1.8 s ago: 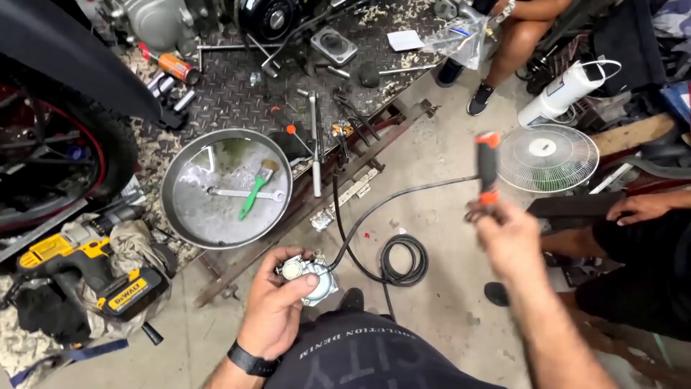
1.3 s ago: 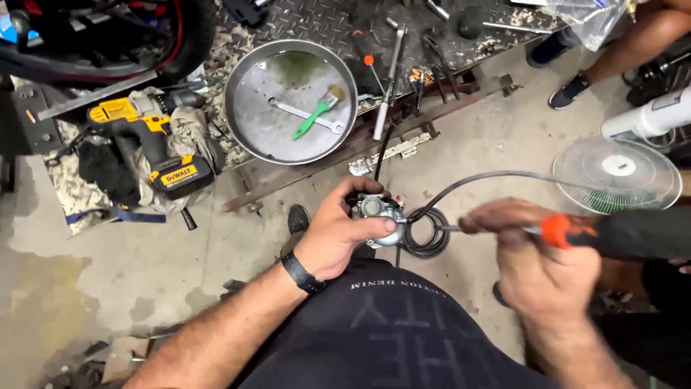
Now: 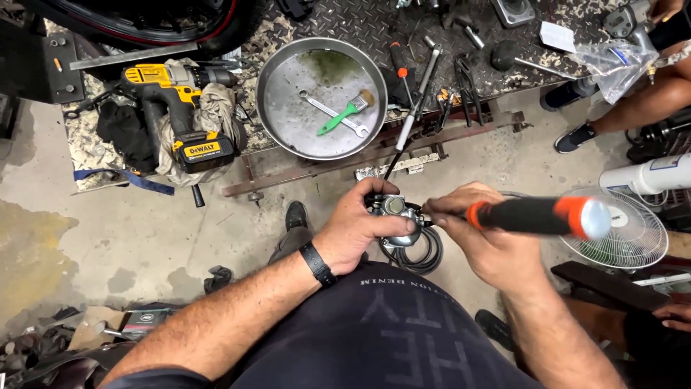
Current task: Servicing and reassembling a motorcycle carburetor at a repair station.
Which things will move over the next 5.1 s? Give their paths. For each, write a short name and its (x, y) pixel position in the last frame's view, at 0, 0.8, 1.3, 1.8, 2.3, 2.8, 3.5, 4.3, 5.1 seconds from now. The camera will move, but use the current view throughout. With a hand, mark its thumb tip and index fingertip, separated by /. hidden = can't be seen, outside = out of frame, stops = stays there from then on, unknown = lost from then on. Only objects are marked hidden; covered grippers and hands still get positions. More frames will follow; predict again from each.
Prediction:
silver carburetor with black hose: (396, 219) (391, 225) (400, 227) (400, 223) (407, 222) (424, 241) (460, 222) (487, 254) (495, 265)
large orange and black screwdriver: (477, 215) (472, 217) (461, 208) (466, 209) (499, 281) (503, 263) (500, 251) (510, 270) (517, 284)
left hand: (412, 229)/(397, 195) (405, 232)/(394, 199) (414, 234)/(403, 201) (418, 237)/(402, 197) (422, 243)/(410, 186) (435, 266)/(435, 207) (461, 253)/(455, 201) (495, 248)/(504, 241) (493, 268)/(487, 264)
right hand: (435, 216)/(432, 208) (454, 223)/(436, 207) (439, 217)/(450, 214) (437, 218)/(447, 209) (450, 258)/(459, 239) (457, 230)/(454, 225) (465, 245)/(460, 199) (464, 259)/(475, 221) (471, 275)/(484, 236)

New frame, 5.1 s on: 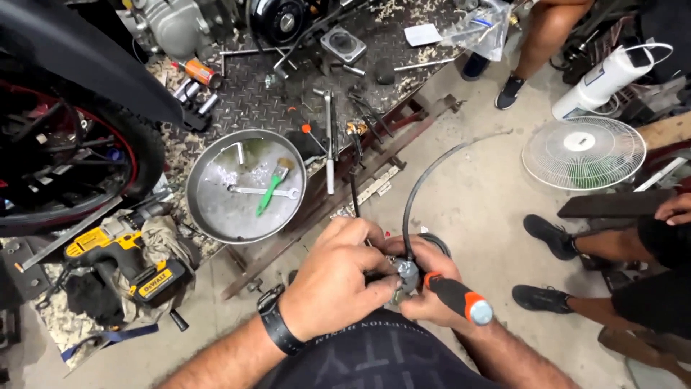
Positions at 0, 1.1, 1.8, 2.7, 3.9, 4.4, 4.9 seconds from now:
silver carburetor with black hose: (402, 276) (388, 287) (390, 289) (391, 282) (395, 275) (394, 282) (386, 278)
large orange and black screwdriver: (433, 281) (432, 288) (432, 288) (433, 286) (445, 285) (434, 290) (419, 287)
left hand: (393, 282)/(390, 279) (362, 265)/(367, 263) (363, 256)/(371, 262) (379, 265)/(392, 246) (371, 260)/(383, 245) (378, 269)/(386, 254) (405, 297)/(396, 249)
right hand: (393, 292)/(386, 252) (388, 289)/(385, 258) (390, 294)/(388, 259) (388, 294)/(388, 252) (404, 292)/(410, 240) (402, 295)/(396, 261) (400, 293)/(389, 252)

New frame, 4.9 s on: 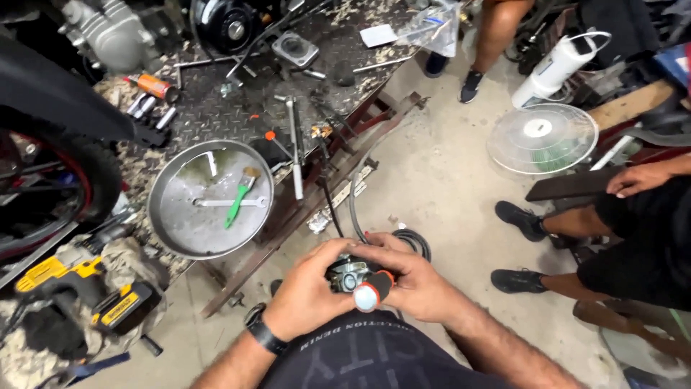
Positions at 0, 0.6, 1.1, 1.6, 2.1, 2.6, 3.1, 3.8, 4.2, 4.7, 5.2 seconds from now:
silver carburetor with black hose: (349, 274) (323, 263) (313, 268) (311, 277) (308, 286) (315, 289) (332, 294) (341, 284) (340, 284) (329, 285) (319, 294)
large orange and black screwdriver: (382, 280) (430, 255) (446, 251) (433, 272) (415, 275) (420, 273) (413, 299) (421, 288) (420, 289) (418, 287) (406, 282)
left hand: (369, 292)/(357, 245) (336, 288)/(318, 238) (328, 277)/(309, 244) (317, 288)/(307, 258) (315, 293)/(307, 265) (321, 292)/(318, 264) (317, 310)/(336, 274) (330, 298)/(341, 266) (327, 301)/(339, 267) (324, 302)/(329, 269) (318, 311)/(311, 276)
right hand: (363, 288)/(351, 248) (445, 281)/(430, 238) (490, 289)/(455, 256) (442, 295)/(450, 269) (429, 299)/(430, 269) (433, 291)/(427, 258) (409, 275)/(412, 277) (423, 296)/(411, 272) (427, 285)/(418, 275) (420, 317)/(434, 281) (407, 300)/(414, 279)

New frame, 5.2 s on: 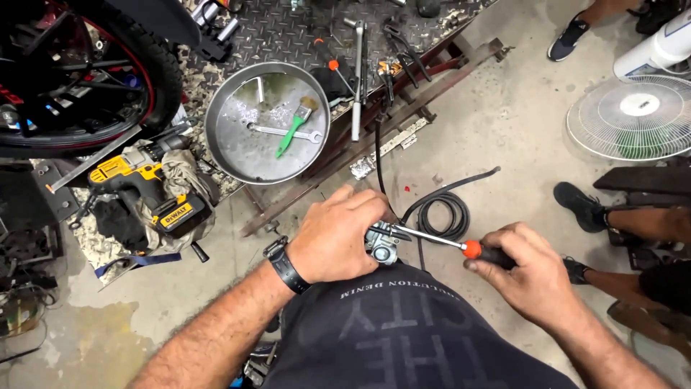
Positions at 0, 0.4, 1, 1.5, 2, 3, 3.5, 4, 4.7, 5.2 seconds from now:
silver carburetor with black hose: (381, 243) (377, 240) (377, 236) (378, 235) (377, 235) (384, 244) (381, 241) (381, 258) (386, 265) (390, 278)
large orange and black screwdriver: (472, 250) (466, 247) (465, 256) (468, 256) (468, 248) (474, 268) (471, 261) (464, 274) (473, 279) (475, 290)
left hand: (377, 260)/(376, 223) (372, 256)/(374, 220) (370, 253)/(377, 212) (368, 251)/(377, 213) (371, 251)/(372, 213) (375, 259)/(395, 224) (367, 256)/(388, 226) (372, 266)/(380, 242) (362, 268)/(394, 238) (371, 283)/(392, 254)
right hand: (469, 268)/(482, 248) (466, 264)/(475, 244) (480, 252)/(466, 242) (467, 285)/(492, 258) (468, 266)/(481, 249) (480, 279)/(480, 257) (473, 273)/(481, 240) (471, 285)/(460, 260) (472, 294)/(475, 258) (470, 296)/(483, 286)

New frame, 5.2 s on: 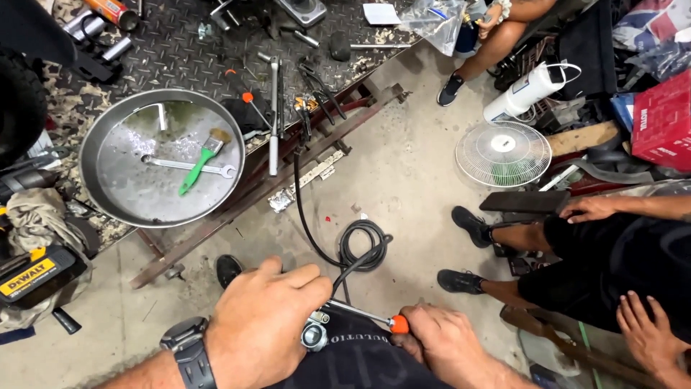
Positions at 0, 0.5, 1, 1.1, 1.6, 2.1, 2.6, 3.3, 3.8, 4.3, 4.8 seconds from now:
silver carburetor with black hose: (315, 327) (310, 328) (291, 279) (285, 263) (336, 263) (324, 235) (292, 216) (294, 220) (287, 215) (291, 213) (293, 213)
large orange and black screwdriver: (398, 324) (390, 327) (415, 296) (423, 295) (397, 276) (380, 272) (376, 283) (373, 282) (374, 272) (373, 274) (381, 271)
left hand: (294, 336)/(315, 300) (285, 332)/(311, 304) (281, 296)/(295, 254) (295, 294)/(294, 249) (304, 297)/(333, 239) (313, 243)/(309, 208) (281, 201)/(274, 181) (288, 205)/(277, 180) (298, 206)/(271, 188) (303, 207)/(275, 187) (309, 210)/(274, 186)
right hand: (394, 331)/(404, 318) (387, 334)/(400, 340) (416, 303)/(416, 308) (414, 308)/(418, 303) (359, 291)/(367, 241) (344, 288)/(348, 248) (380, 303)/(381, 278) (377, 300)/(377, 276) (377, 287)/(380, 261) (374, 288)/(381, 264) (381, 280)/(390, 260)

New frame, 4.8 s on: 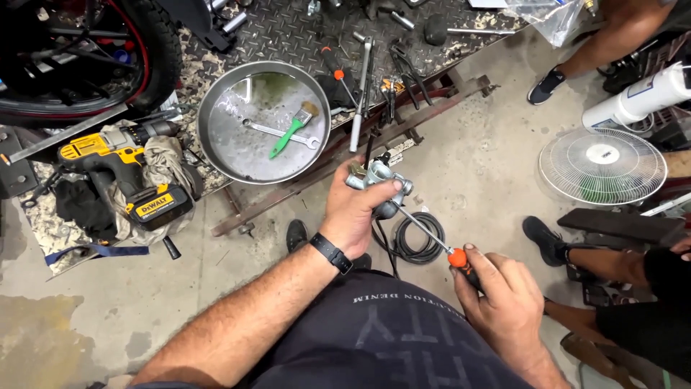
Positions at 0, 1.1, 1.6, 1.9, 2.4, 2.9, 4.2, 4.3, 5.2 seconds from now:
silver carburetor with black hose: (380, 186) (383, 196) (387, 205) (386, 212) (380, 229) (373, 242) (326, 205) (328, 207) (399, 237)
large orange and black screwdriver: (458, 257) (457, 272) (461, 277) (451, 292) (466, 304) (456, 309) (476, 289) (476, 289) (453, 251)
left hand: (398, 185)/(364, 158) (403, 205)/(373, 164) (408, 217)/(375, 170) (407, 225)/(377, 187) (412, 253)/(362, 190) (401, 265)/(348, 198) (331, 231)/(307, 162) (330, 234)/(313, 165) (396, 279)/(394, 186)
right hand: (456, 266)/(469, 248) (453, 294)/(476, 280) (456, 289)/(469, 270) (460, 289)/(443, 296) (464, 308)/(464, 305) (446, 308)/(448, 308) (463, 298)/(467, 292) (461, 298)/(466, 293) (411, 254)/(425, 223)

